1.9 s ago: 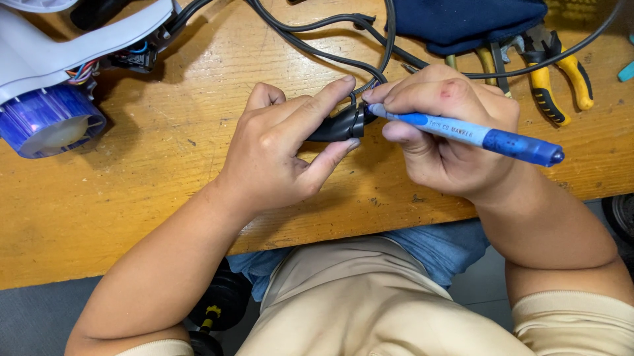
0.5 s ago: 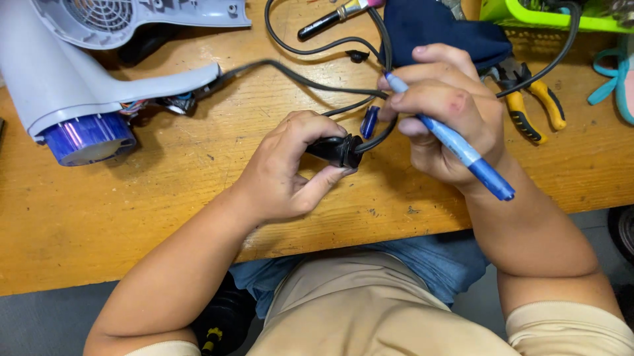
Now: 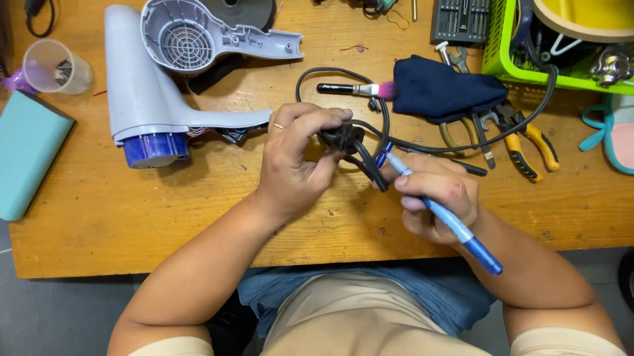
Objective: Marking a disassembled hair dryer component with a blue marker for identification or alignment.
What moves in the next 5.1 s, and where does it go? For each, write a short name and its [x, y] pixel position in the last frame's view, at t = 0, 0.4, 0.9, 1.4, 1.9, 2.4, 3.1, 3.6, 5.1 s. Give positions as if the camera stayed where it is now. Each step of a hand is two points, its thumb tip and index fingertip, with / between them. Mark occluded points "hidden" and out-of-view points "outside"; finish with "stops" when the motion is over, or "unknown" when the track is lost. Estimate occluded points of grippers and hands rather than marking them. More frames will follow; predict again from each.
blue marker: [443, 212] [457, 185] [423, 189] [441, 178] [437, 183] [421, 196] [415, 204] [428, 187] [421, 195]
black cord sleeve on power cord: [343, 136] [339, 151] [341, 171] [340, 175] [346, 171] [347, 173] stops
brush with black handle and pink bristles: [356, 90] [353, 98] [332, 114] stops
left hand: [348, 142]/[339, 124] [352, 153]/[344, 134] [345, 195]/[345, 158] [368, 214]/[347, 161] [373, 203]/[354, 152] [372, 203]/[351, 144] [369, 202]/[353, 143] [373, 203]/[349, 153] [367, 204]/[347, 160]
right hand: [400, 204]/[391, 181] [422, 176]/[412, 162] [392, 181]/[386, 161] [410, 173]/[397, 153] [392, 179]/[388, 163] [377, 189]/[371, 170] [371, 194]/[367, 174] [380, 183]/[374, 166] [367, 191]/[364, 176]

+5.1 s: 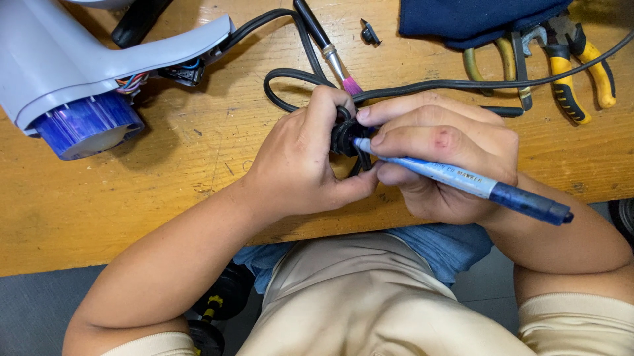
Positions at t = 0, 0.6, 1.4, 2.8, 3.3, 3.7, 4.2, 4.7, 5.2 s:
blue marker: [462, 179] [463, 178] [455, 176] [463, 166] [444, 181] [489, 144] [483, 156] [526, 109] [469, 174]
right hand: [381, 172]/[375, 147] [387, 173]/[378, 146] [384, 177]/[373, 147] [391, 158]/[381, 132] [378, 169]/[374, 143] [407, 142]/[393, 125] [410, 156]/[395, 131] [466, 112]/[445, 85] [396, 172]/[383, 142]

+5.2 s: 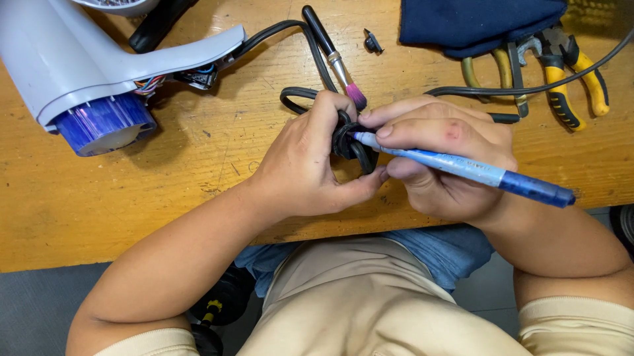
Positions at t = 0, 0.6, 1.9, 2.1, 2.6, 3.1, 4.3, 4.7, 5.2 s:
blue marker: [463, 167] [450, 179] [451, 177] [452, 174] [451, 174] [452, 172] [457, 181] stops
right hand: [395, 166]/[383, 140] [381, 175]/[376, 145] [382, 174]/[373, 146] [388, 172]/[377, 145] [388, 173]/[376, 146] [386, 171]/[375, 144] [386, 184]/[372, 159] [383, 185]/[368, 158] [381, 180]/[371, 155]

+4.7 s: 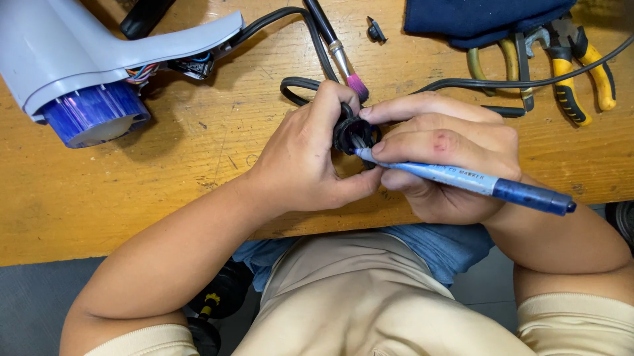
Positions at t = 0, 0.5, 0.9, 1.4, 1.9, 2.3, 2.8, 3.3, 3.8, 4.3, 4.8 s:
blue marker: [464, 179] [464, 178] [463, 181] [463, 181] [463, 176] [464, 182] [454, 183] [445, 187] [433, 188] stops
right hand: [390, 181]/[374, 152] [388, 175]/[376, 149] [392, 184]/[375, 161] [388, 181]/[376, 153] [389, 174]/[377, 147] [390, 184]/[377, 159] [390, 181]/[386, 157] [388, 188]/[383, 162] [373, 189]/[371, 165] [375, 191]/[372, 168] [374, 186]/[375, 162]

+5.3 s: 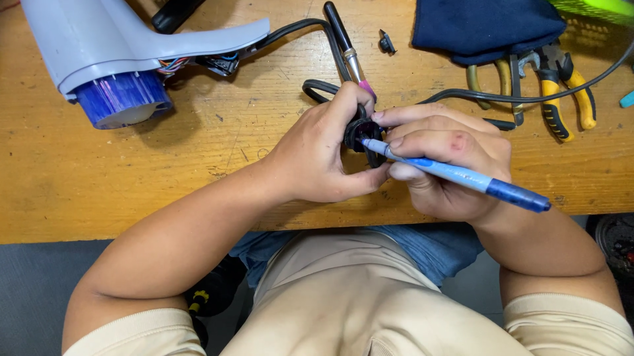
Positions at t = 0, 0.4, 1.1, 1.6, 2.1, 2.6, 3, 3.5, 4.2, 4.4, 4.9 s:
right hand: [397, 168]/[398, 148] [394, 182]/[385, 160] [392, 177]/[388, 159] [394, 181]/[387, 160] [395, 173]/[394, 149] [393, 178]/[387, 160] [393, 174]/[395, 153] stops

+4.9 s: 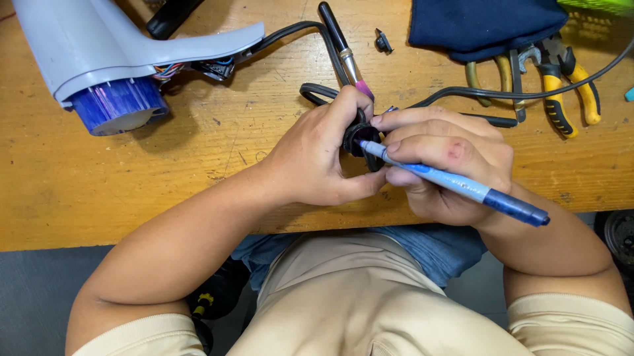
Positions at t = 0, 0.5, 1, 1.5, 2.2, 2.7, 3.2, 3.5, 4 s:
blue marker: [454, 182] [458, 176] [455, 179] [447, 186] [444, 189] [447, 181] [492, 161] [484, 166] [466, 185]
black cord sleeve on power cord: [361, 138] [362, 138] [361, 139] [361, 139] [361, 139] [358, 139] [354, 133] [347, 131] [351, 137]
left hand: [388, 176]/[368, 120] [392, 174]/[371, 119] [388, 176]/[369, 118] [391, 181]/[367, 121] [381, 178]/[368, 121] [390, 177]/[367, 121] [390, 171]/[363, 118] [387, 168]/[355, 120] [388, 172]/[361, 122]
right hand: [392, 175]/[392, 151] [397, 170]/[396, 149] [391, 176]/[392, 151] [389, 182]/[384, 159] [390, 186]/[382, 162] [385, 175]/[387, 152] [428, 154]/[431, 131] [424, 164]/[427, 136] [406, 179]/[402, 153]

